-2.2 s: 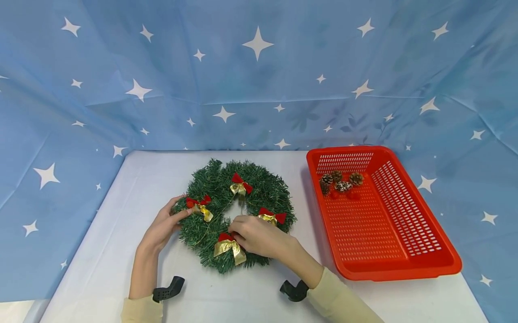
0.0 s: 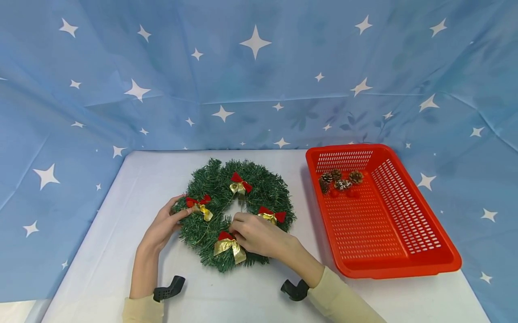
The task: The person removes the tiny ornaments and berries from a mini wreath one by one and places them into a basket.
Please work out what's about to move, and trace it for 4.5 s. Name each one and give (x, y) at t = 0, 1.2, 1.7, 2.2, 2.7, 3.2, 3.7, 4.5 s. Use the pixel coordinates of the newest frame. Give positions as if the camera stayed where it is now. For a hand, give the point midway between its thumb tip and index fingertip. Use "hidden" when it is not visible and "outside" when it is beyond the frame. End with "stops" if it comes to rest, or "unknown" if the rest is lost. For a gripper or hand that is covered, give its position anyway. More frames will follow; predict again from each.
small red berry: hidden (243, 225) (247, 223) (255, 220) (263, 217) (271, 214) (281, 211) (298, 205)
right hand: (237, 237) (244, 230) (251, 226) (259, 224) (265, 221) (273, 216) (285, 212) (302, 207)

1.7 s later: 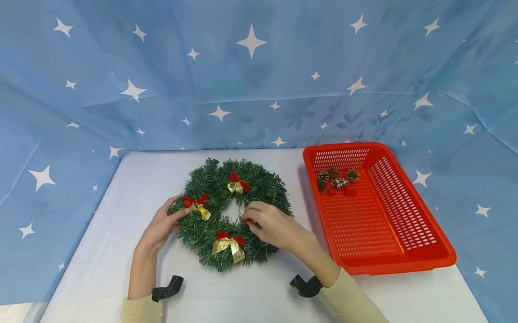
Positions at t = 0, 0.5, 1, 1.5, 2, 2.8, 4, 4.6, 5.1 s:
small red berry: (245, 222) (253, 219) (261, 216) (269, 213) (279, 210) (296, 203) (324, 197) (331, 192) (337, 190)
right hand: (249, 225) (257, 222) (263, 219) (271, 215) (282, 211) (300, 205) (328, 199) (335, 193) (341, 192)

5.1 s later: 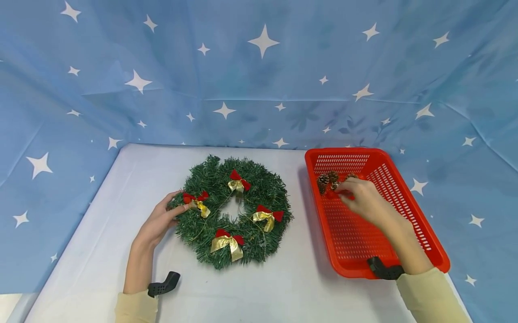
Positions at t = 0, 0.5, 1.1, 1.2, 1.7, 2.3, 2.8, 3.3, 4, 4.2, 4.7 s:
right hand: (342, 196) (344, 195) (345, 195) (345, 196) (344, 200) (343, 201) (342, 202) (342, 203) (341, 200) (337, 199) (331, 198)

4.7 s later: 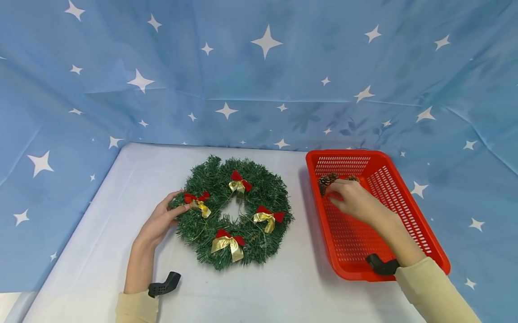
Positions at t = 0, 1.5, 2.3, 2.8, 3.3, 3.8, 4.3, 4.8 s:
right hand: (333, 199) (309, 192) (292, 190) (282, 191) (274, 190) (266, 188) (255, 187) (242, 188)

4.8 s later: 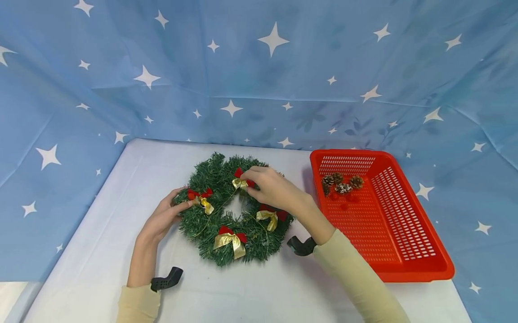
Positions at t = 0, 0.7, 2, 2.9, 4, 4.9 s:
small red berry: (191, 196) (191, 196) (191, 196) hidden (189, 193) (204, 191)
right hand: (245, 186) (231, 187) (195, 200) (191, 202) (191, 197) (204, 194)

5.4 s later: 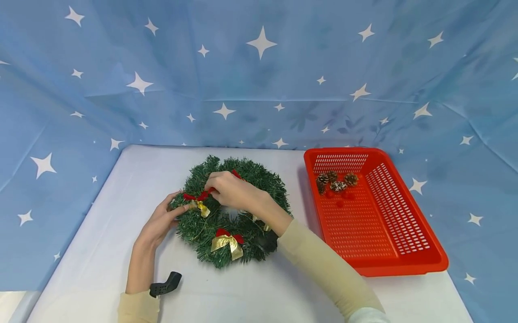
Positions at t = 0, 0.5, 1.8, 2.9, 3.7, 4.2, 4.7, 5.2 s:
small red berry: (211, 189) (226, 184) (270, 174) (306, 173) (334, 175) (346, 179) (355, 185) (359, 190)
right hand: (211, 193) (226, 188) (271, 177) (308, 175) (337, 175) (351, 181) (358, 185) (362, 190)

